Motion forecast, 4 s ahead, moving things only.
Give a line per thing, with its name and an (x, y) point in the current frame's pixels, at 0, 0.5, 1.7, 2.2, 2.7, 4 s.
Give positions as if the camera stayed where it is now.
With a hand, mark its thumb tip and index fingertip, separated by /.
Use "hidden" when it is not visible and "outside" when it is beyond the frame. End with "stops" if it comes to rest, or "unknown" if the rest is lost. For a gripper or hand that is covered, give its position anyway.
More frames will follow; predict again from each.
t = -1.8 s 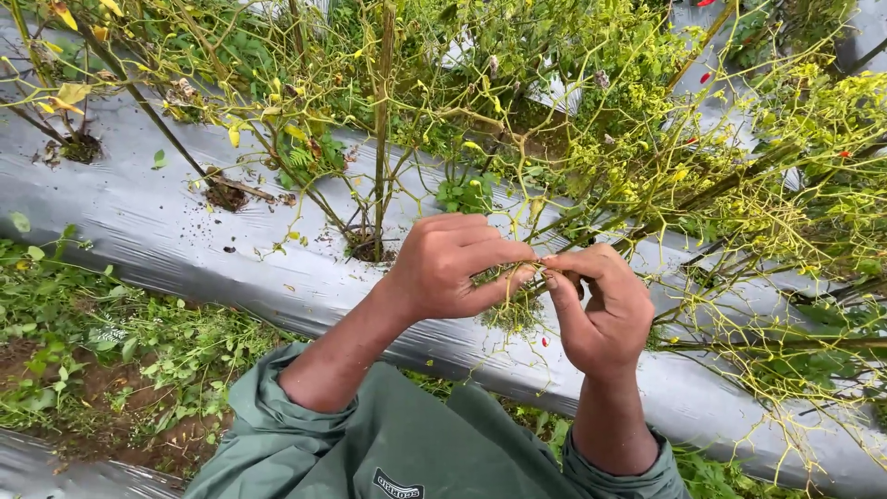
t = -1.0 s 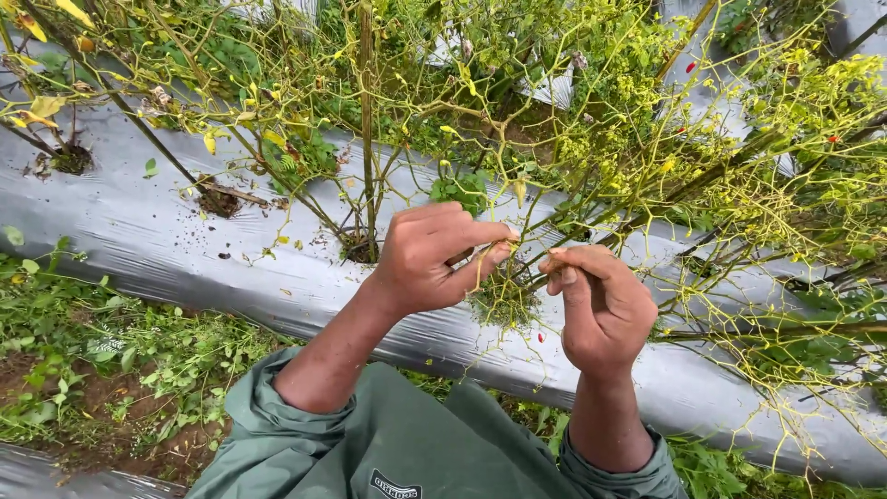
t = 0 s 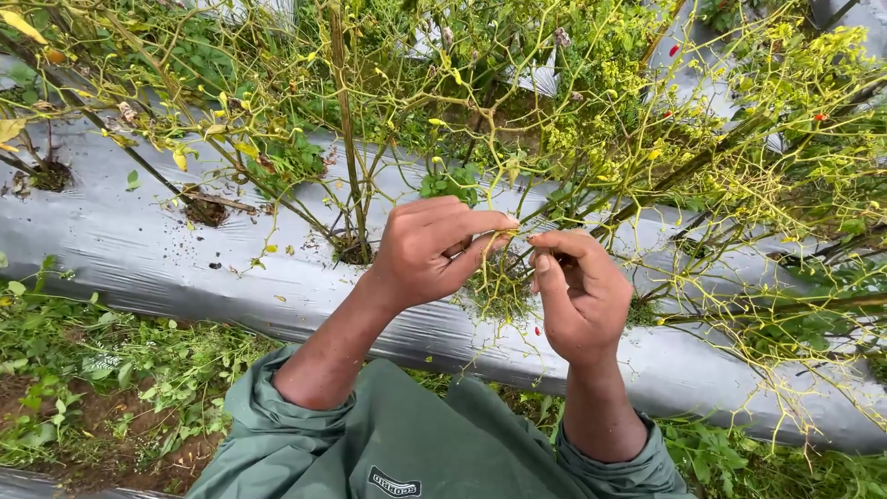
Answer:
left hand: (506, 228)/(513, 224) (512, 253)/(523, 246) (494, 277)/(509, 277) (487, 279)/(501, 277) (488, 284)/(500, 283) (470, 270)/(474, 239)
right hand: (550, 255)/(535, 241) (551, 214)/(544, 189) (598, 141)/(590, 132) (597, 157)/(580, 160) (604, 160)/(582, 184) (563, 127)/(555, 122)

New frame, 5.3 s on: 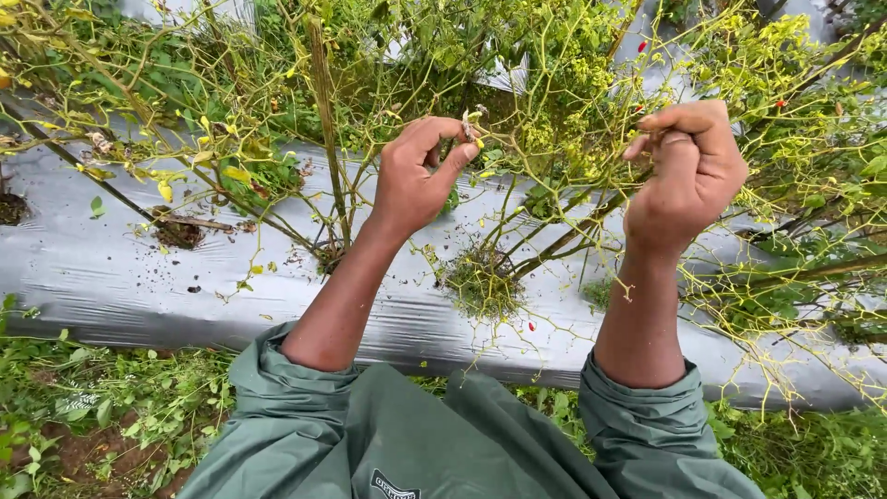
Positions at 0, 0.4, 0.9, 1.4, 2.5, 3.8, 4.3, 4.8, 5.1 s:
shriveled whitish chili: (468, 129) (484, 157) (477, 157) (439, 208) hidden hidden hidden hidden hidden
left hand: (472, 146)/(470, 144) (487, 173)/(483, 165) (477, 169)/(478, 163) (438, 202)/(447, 190) (403, 79)/(417, 84) (396, 67)/(405, 67) (356, 184)/(364, 192) (419, 299)/(408, 283) (438, 284)/(435, 276)
right hand: (663, 130)/(635, 127) (503, 150)/(490, 136) (512, 137)/(507, 140) (581, 125)/(570, 129) (582, 350)/(568, 344) (564, 373)/(552, 366) (536, 369)/(521, 361) (534, 350)/(518, 343) (529, 348)/(512, 342)

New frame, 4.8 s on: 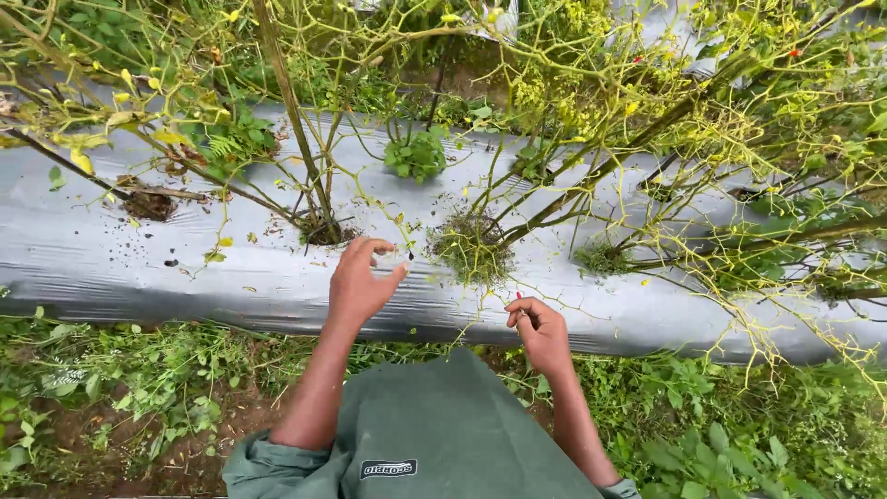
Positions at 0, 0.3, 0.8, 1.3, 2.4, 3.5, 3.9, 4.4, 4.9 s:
left hand: (401, 270)/(390, 253) (420, 255)/(417, 246) (400, 260)/(415, 256) (153, 173)/(156, 157) (161, 85)/(161, 86) (180, 125)/(189, 112) (247, 148)/(255, 145) (163, 188)/(173, 171) (49, 114)/(40, 122)
right hand: (522, 319)/(505, 312) (517, 317)/(500, 311) (506, 307)/(489, 305) (499, 308)/(484, 307) (491, 309)/(476, 308) (500, 307)/(485, 305) (509, 314)/(493, 310) stops

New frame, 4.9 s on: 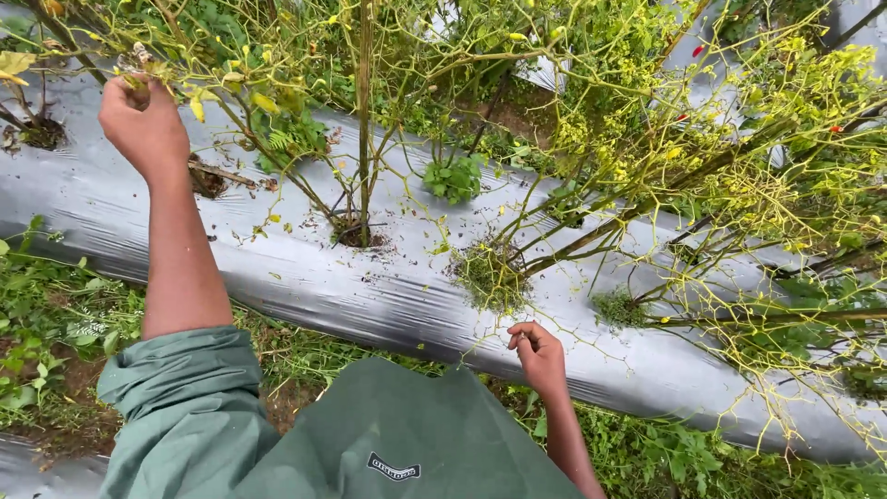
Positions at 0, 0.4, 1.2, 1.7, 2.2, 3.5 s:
dried pale brown chili clump: (140, 55) (140, 55) (137, 68) (123, 72) (160, 84) (185, 85)
left hand: (157, 83)/(148, 89) (173, 105)/(159, 90) (138, 90)/(141, 70) (129, 96)/(129, 82) (124, 80)/(136, 93) (167, 97)/(159, 84)

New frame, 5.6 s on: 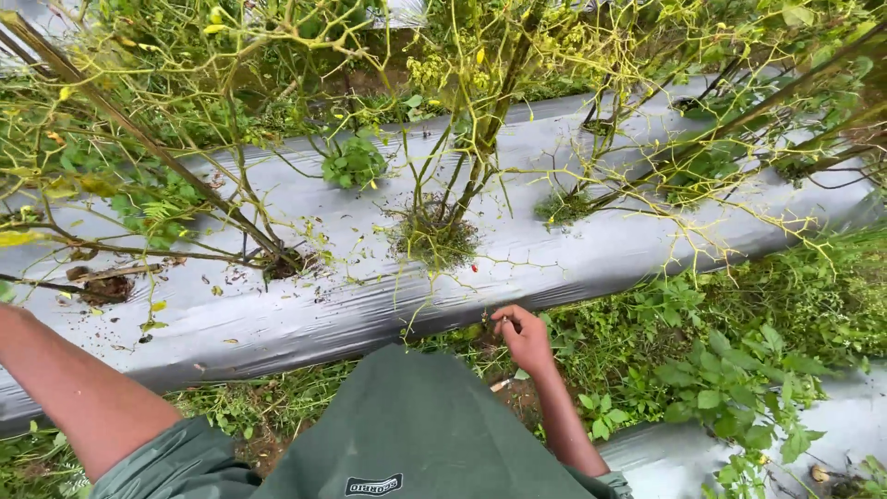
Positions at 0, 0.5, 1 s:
right hand: (508, 325)/(492, 322) (538, 358)/(524, 350) (569, 416)/(561, 400)

